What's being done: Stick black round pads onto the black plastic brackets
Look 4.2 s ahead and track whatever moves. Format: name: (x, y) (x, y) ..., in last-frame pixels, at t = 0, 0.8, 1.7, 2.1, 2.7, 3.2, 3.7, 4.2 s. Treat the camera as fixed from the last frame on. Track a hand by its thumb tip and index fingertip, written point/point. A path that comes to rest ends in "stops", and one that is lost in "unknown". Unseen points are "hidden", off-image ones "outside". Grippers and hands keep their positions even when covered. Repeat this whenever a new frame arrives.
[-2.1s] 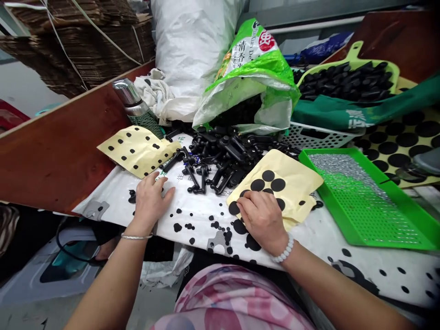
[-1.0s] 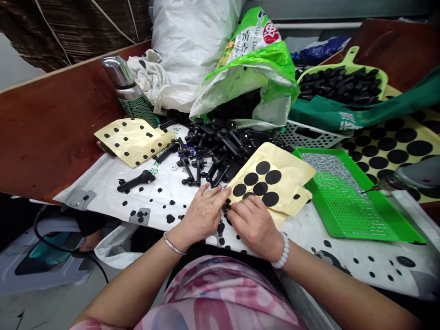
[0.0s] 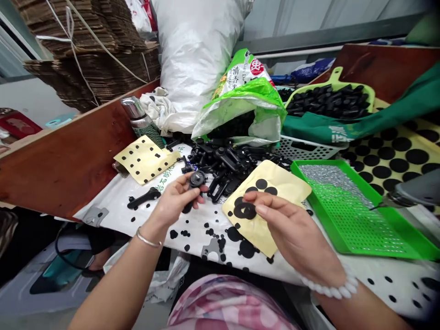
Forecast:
black plastic bracket: (194, 188) (230, 219) (230, 216) (230, 216) (226, 226) (228, 221) (231, 222) (232, 224)
black round pad: (244, 208) (239, 215) (235, 214) (234, 214) (232, 215) (232, 217) (236, 220) (238, 221)
left hand: (200, 188)/(198, 174) (238, 233)/(236, 200) (236, 222)/(236, 203) (236, 219)/(233, 203) (225, 218)/(232, 207) (232, 228)/(231, 209) (235, 231)/(237, 209) (236, 232)/(238, 211)
right hand: (256, 207)/(253, 209) (248, 210)/(242, 205) (243, 210)/(241, 210) (243, 209)/(244, 215) (241, 209)/(241, 215) (249, 213)/(249, 218) (244, 212)/(246, 221) (245, 213)/(246, 222)

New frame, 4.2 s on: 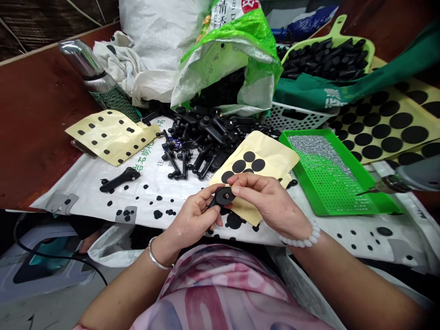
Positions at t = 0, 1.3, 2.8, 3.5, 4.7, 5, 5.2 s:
yellow backing sheet with large black pads: (256, 169) (256, 169) (256, 169) (254, 169) (256, 178) (254, 173) (253, 176)
black plastic bracket: (219, 199) (221, 199) (213, 213) (145, 180) (135, 183) stops
left hand: (223, 207)/(225, 185) (223, 195)/(226, 187) (216, 189)/(220, 192) (160, 183)/(149, 166) (231, 181)/(229, 185) (228, 180)/(224, 185) (227, 182)/(223, 186)
right hand: (233, 187)/(234, 196) (234, 188)/(233, 194) (216, 210)/(212, 192) (233, 179)/(233, 176) (236, 185)/(233, 186) (236, 186)/(232, 190) (235, 195)/(230, 198)

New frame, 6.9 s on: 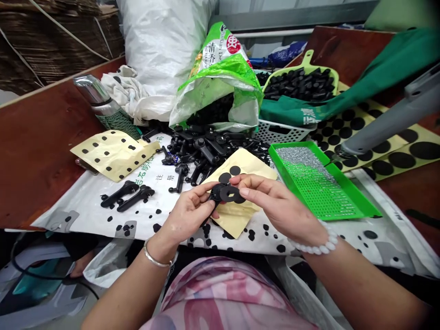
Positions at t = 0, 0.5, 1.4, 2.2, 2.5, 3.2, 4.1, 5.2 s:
black plastic bracket: (216, 194) (216, 200) (217, 201) (216, 203) (217, 202) (220, 199) (215, 200) (125, 182)
black round pad: (232, 193) (228, 197) (226, 199) (225, 199) (225, 198) (223, 198) (220, 197) (127, 179)
left hand: (221, 202)/(221, 184) (221, 211)/(226, 186) (217, 209)/(224, 186) (222, 210)/(226, 190) (224, 205)/(228, 191) (222, 204)/(225, 192) (219, 203)/(218, 189) (139, 176)/(132, 175)
right hand: (239, 188)/(241, 195) (237, 191)/(235, 195) (235, 193)/(234, 200) (232, 194)/(234, 202) (232, 194)/(234, 202) (233, 192)/(234, 199) (228, 194)/(234, 188) (228, 200)/(227, 206)

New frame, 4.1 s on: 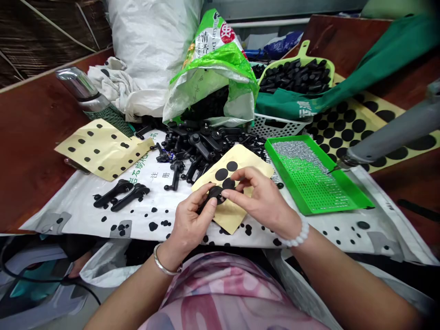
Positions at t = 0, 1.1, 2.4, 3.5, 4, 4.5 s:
black plastic bracket: (211, 197) (118, 181) (136, 180) stops
black plastic bracket: hidden hidden hidden (177, 170) (196, 183) (206, 197)
black round pad: (216, 193) (120, 178) hidden hidden hidden hidden
black round pad: hidden (216, 193) (217, 202) (235, 195) (222, 191) (215, 195)
left hand: (215, 200)/(215, 185) (132, 175)/(125, 173) (217, 198)/(214, 196) (179, 177)/(177, 163) (199, 191)/(199, 175) (209, 209)/(214, 183)
right hand: (224, 190)/(230, 184) (225, 196)/(223, 202) (222, 197)/(220, 197) (247, 200)/(246, 199) (231, 185)/(229, 190) (223, 190)/(221, 195)

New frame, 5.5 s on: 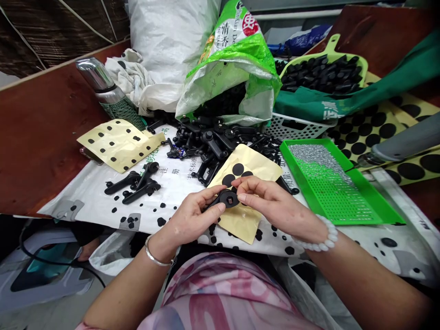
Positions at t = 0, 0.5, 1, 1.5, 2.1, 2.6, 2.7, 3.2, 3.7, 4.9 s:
black plastic bracket: (220, 201) (222, 199) (222, 198) (221, 198) (222, 205) (222, 211) (219, 215) (152, 175) (141, 184) (141, 184)
black round pad: (229, 199) (228, 198) (227, 197) (226, 196) (225, 201) (223, 206) (222, 210) (153, 169) hidden hidden
black round pad: hidden hidden hidden hidden hidden hidden hidden (248, 200) (249, 199) (254, 219)
left hand: (228, 206)/(228, 187) (226, 202)/(227, 188) (223, 201)/(226, 188) (222, 200)/(225, 188) (222, 203)/(226, 193) (223, 203)/(225, 199) (220, 200)/(223, 201) (158, 177)/(149, 163) (244, 217)/(247, 196) (245, 219)/(246, 196)
right hand: (237, 193)/(237, 200) (239, 194)/(238, 199) (239, 192)/(238, 198) (238, 192)/(236, 194) (230, 191)/(231, 196) (225, 202)/(229, 204) (222, 198)/(229, 206) (250, 190)/(245, 189) (256, 198)/(255, 194) (263, 225)/(258, 224)

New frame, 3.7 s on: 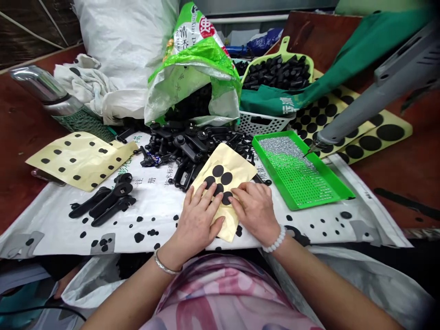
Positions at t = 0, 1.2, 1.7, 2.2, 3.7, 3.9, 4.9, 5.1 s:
black plastic bracket: hidden hidden (183, 168) (157, 186) (205, 204) stops
black round pad: (228, 198) (232, 217) (233, 200) (226, 194) (215, 202) stops
left hand: (223, 217)/(225, 195) (225, 218)/(224, 195) (185, 174)/(184, 165) (166, 181)/(167, 182) (211, 211)/(211, 190) (212, 211)/(211, 191) stops
right hand: (234, 195)/(233, 191) (240, 222)/(236, 221) (247, 209)/(247, 209) (245, 200)/(245, 204) (225, 194)/(217, 190) (225, 194)/(218, 192) (225, 193)/(221, 196) (224, 193)/(221, 197)

